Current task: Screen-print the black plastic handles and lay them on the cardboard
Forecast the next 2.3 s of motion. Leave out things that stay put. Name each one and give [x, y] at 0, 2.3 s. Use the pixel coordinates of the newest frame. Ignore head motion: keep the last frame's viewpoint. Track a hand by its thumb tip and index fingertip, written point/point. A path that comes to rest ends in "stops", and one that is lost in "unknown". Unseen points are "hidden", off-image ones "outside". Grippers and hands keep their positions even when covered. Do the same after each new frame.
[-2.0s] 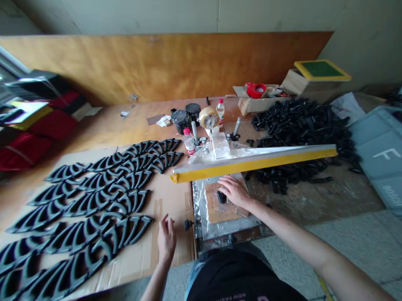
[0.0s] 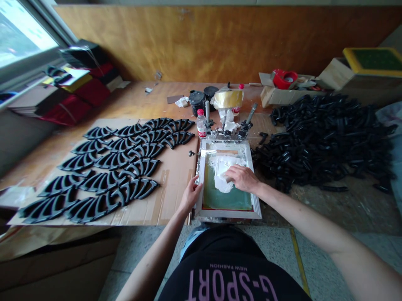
ink-covered squeegee: [226, 173] [229, 147]
left hand: [202, 184]/[199, 177] [196, 173]/[200, 171]
right hand: [233, 181]/[229, 183] [256, 164]/[249, 161]

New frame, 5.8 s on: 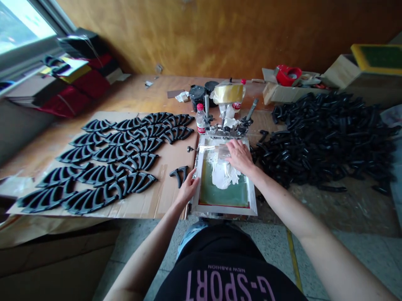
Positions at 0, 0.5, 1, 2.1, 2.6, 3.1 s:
hinged screen-printing frame: [225, 175] [224, 175] [229, 175] [243, 130] [243, 130] [228, 175]
ink-covered squeegee: [225, 152] [224, 172] [230, 117] stops
black plastic handle: hidden hidden hidden [256, 156] [226, 175] hidden
left hand: [200, 178]/[196, 170] [198, 178]/[196, 171] [195, 170]/[196, 164] [174, 178]/[175, 187] [180, 141]/[188, 146] [195, 171]/[196, 166]
right hand: [227, 157]/[226, 147] [232, 177]/[227, 179] [235, 142]/[236, 129] [253, 160]/[259, 155] [235, 178]/[227, 174] [253, 159]/[250, 150]

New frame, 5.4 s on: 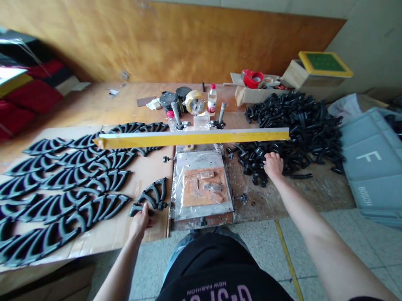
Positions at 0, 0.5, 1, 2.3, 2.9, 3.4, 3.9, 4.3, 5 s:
hinged screen-printing frame: [196, 136] [196, 136] [203, 184] [199, 181] [201, 136] [201, 136] [201, 136] [201, 136] [202, 185]
black plastic handle: hidden [201, 187] hidden hidden [189, 192] [136, 216] [137, 214] [129, 218] [129, 218]
black plastic handle: hidden hidden hidden hidden hidden hidden [260, 158] [204, 181] hidden
left hand: [148, 203]/[152, 215] [154, 161]/[160, 163] [163, 181]/[170, 176] [156, 175]/[167, 174] [195, 192]/[202, 194] [145, 208]/[153, 216] [148, 212]/[149, 223] [154, 166]/[158, 168] [161, 186]/[168, 181]
right hand: [267, 160]/[265, 157] [204, 187]/[207, 184] [233, 161]/[229, 159] [220, 139]/[220, 132] [200, 191]/[202, 191] [262, 158]/[262, 158] [261, 160]/[263, 156] [212, 182]/[204, 179] [230, 168]/[226, 169]

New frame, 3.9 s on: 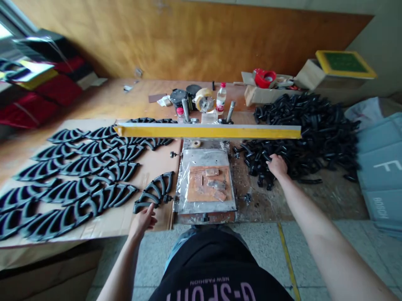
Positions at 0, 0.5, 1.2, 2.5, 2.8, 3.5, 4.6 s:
hinged screen-printing frame: [207, 130] [207, 130] [208, 181] [210, 181] [217, 158] [220, 131] [220, 131]
black plastic handle: [170, 180] [170, 180] [170, 180] [170, 180] [170, 180] [170, 180] [160, 178]
black plastic handle: [163, 183] [163, 183] [163, 183] [163, 183] [163, 183] [163, 183] [153, 181]
black plastic handle: [143, 205] [137, 207] [137, 207] [137, 207] [137, 207] [137, 207] [134, 205]
black plastic handle: [268, 160] [210, 178] hidden hidden [205, 183] [169, 206] hidden
left hand: [154, 204]/[154, 215] [163, 160]/[166, 162] [168, 179]/[175, 175] [170, 180]/[175, 177] [147, 150]/[168, 151] [173, 200]/[180, 202] unknown
right hand: [268, 162]/[271, 158] [217, 180]/[210, 176] [237, 167]/[232, 169] [215, 148]/[214, 136] [236, 154]/[235, 159] [180, 203]/[181, 201] [146, 206]/[153, 196]

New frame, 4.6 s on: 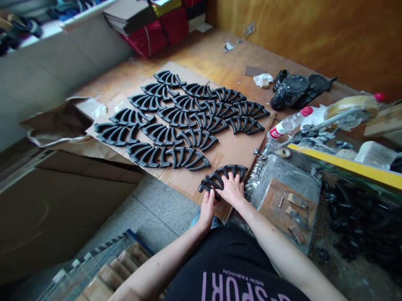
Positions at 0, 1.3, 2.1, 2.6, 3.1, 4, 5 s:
hinged screen-printing frame: [349, 166] [349, 166] [349, 166] [349, 166] [349, 166] hidden [285, 205]
black plastic handle: [241, 171] [252, 146] [263, 152] [272, 157] stops
black plastic handle: [234, 171] [246, 142] [257, 149] [266, 155] stops
black plastic handle: [225, 172] [239, 140] [248, 147] stops
black plastic handle: [217, 176] [232, 138] [240, 145] stops
black plastic handle: [210, 182] [224, 139] [230, 143] stops
black plastic handle: hidden [217, 174] [234, 180] [238, 185] stops
black plastic handle: hidden hidden hidden [357, 228] [287, 203] hidden hidden
right hand: [216, 188]/[222, 181] [226, 148]/[233, 145] [327, 214]/[318, 206] [359, 228]/[361, 225] [308, 220]/[297, 209] [342, 203]/[360, 190] [345, 194]/[355, 177]

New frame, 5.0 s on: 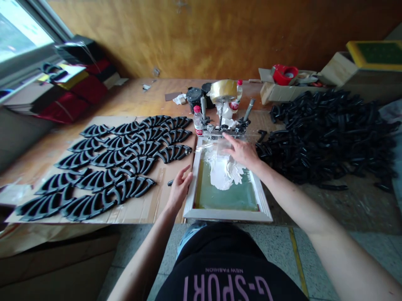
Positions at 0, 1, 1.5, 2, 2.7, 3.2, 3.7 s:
hinged screen-printing frame: [227, 179] [217, 133] [217, 133] [228, 175] [224, 177] [225, 179] [250, 127]
ink-covered squeegee: [224, 147] [224, 147] [224, 147] [224, 147] [225, 179] [221, 156] hidden
black plastic handle: hidden [274, 167] [234, 173] hidden hidden hidden [223, 176]
right hand: [228, 149]/[227, 136] [264, 172]/[269, 168] [244, 173]/[237, 170] [256, 163]/[251, 166] [232, 182]/[227, 184] [224, 164]/[219, 154] [233, 175]/[237, 174]

